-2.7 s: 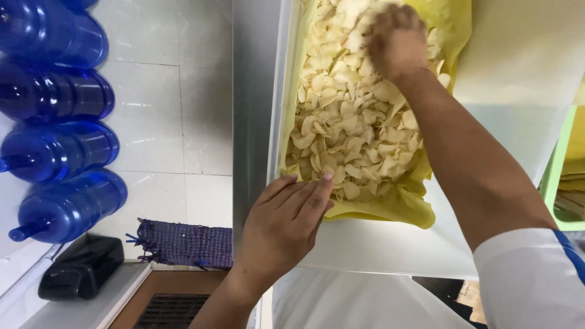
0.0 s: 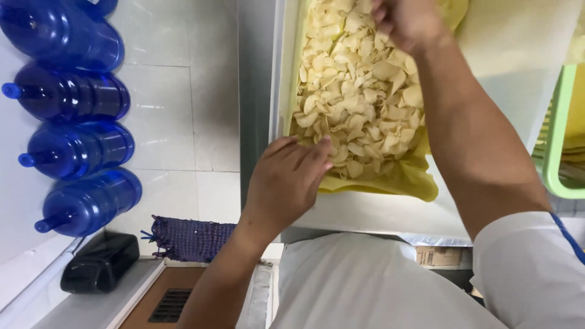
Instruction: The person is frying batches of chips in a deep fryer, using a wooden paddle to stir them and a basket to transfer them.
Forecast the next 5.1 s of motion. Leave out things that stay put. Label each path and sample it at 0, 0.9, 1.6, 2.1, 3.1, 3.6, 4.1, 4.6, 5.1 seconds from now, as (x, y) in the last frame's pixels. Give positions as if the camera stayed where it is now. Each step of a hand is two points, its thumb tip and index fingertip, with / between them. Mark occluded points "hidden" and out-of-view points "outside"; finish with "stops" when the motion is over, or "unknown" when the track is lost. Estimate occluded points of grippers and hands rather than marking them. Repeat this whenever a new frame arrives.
white plastic bin of chips: (384, 105) (374, 106) (354, 91) (357, 85) stops
left hand: (329, 163)/(330, 142) (329, 161)/(330, 142) (411, 230)/(417, 199) (460, 243)/(418, 191) (468, 252)/(490, 237) (514, 296)/(534, 276) (537, 212)/(552, 189) (505, 189)/(508, 169) (515, 191)/(518, 169)

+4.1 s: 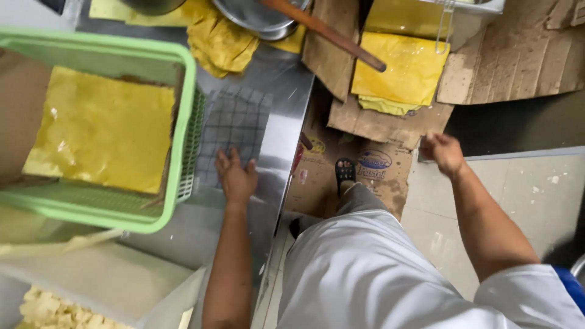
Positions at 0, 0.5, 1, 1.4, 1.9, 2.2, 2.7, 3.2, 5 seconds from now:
wire fryer basket: (450, 9) outside outside outside outside outside (422, 12) stops
left hand: (253, 164)/(234, 150) (247, 168)/(233, 159) (245, 166)/(229, 158) (246, 166)/(230, 158) (245, 165)/(229, 158) (246, 166)/(230, 158) (250, 170)/(230, 159) (274, 184)/(256, 171) unknown
right hand: (427, 133)/(425, 135) (436, 23)/(423, 36) (438, 23)/(428, 41) (432, 27)/(430, 44) (426, 27)/(426, 43) (419, 34)/(425, 44) (404, 84)/(411, 86) (361, 146)/(361, 137) (188, 182)/(173, 159)

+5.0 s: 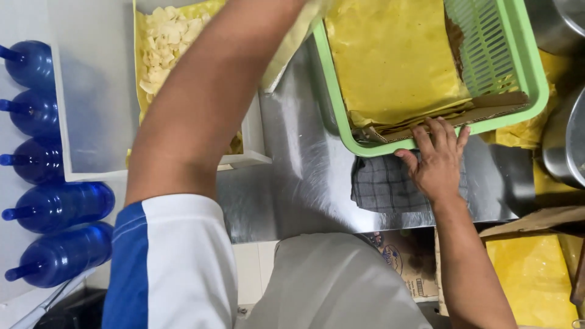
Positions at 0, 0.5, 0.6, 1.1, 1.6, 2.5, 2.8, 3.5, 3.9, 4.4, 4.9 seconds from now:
pale yellow sheet cover: hidden hidden hidden outside (301, 17) stops
wooden paddle with mesh skimmer: (579, 283) (579, 283) (579, 283) (579, 283) (579, 283) (579, 283) (579, 283) (579, 283) (579, 283) (579, 283) outside
right hand: (395, 151)/(413, 128) (388, 150)/(406, 126) (384, 145)/(402, 123) (399, 152)/(421, 123) (423, 269)/(426, 264) (391, 322)/(390, 323) (392, 308)/(394, 306) (378, 312)/(377, 313) (393, 308)/(394, 307) (526, 317)/(522, 314) (562, 235)/outside

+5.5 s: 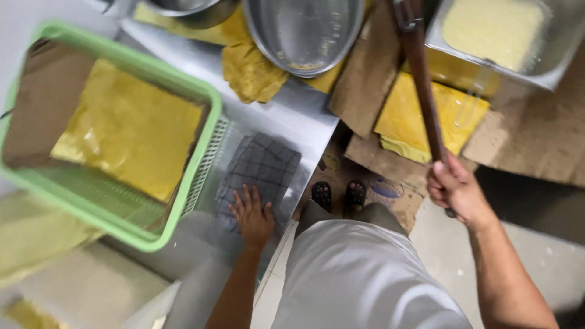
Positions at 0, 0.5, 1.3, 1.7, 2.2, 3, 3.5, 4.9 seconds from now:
wooden paddle with mesh skimmer: (420, 64) (560, 132) outside outside outside outside outside outside
left hand: (267, 203)/(254, 188) (266, 202)/(252, 188) (399, 193)/(404, 181) (454, 148)/(442, 134) (463, 123)/(451, 116) (453, 128)/(455, 122) (456, 139)/(470, 122) (456, 156)/(458, 147)
right hand: (435, 166)/(439, 168) (578, 257)/outside outside outside outside outside outside outside

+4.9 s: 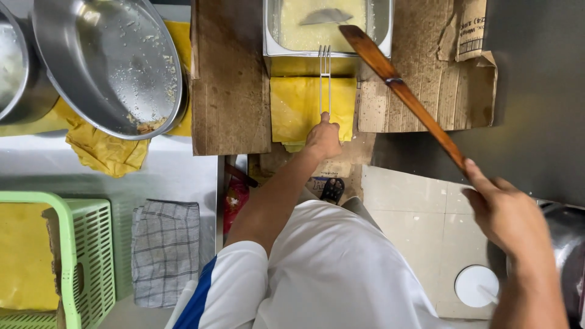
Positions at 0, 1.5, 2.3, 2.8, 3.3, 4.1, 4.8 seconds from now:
wooden paddle with mesh skimmer: (398, 87) (406, 85) (395, 92) (398, 97) (398, 95) (401, 88) (399, 114)
left hand: (333, 148)/(334, 138) (323, 157)/(334, 142) (321, 158)/(335, 142) (322, 157)/(335, 142) (324, 154)/(334, 141) (322, 157)/(333, 145) (321, 159)/(333, 147)
right hand: (468, 195)/(468, 160) (462, 202)/(468, 171) (445, 204)/(450, 176) (447, 214)/(453, 186) (448, 205)/(454, 176) (430, 198)/(438, 171) (407, 220)/(408, 206)

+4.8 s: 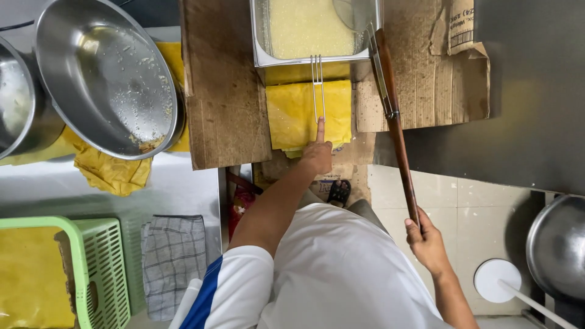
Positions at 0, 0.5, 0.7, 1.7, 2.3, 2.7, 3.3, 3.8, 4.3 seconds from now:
right hand: (408, 220)/(409, 205) (400, 218)/(399, 205) (400, 218)/(398, 206) stops

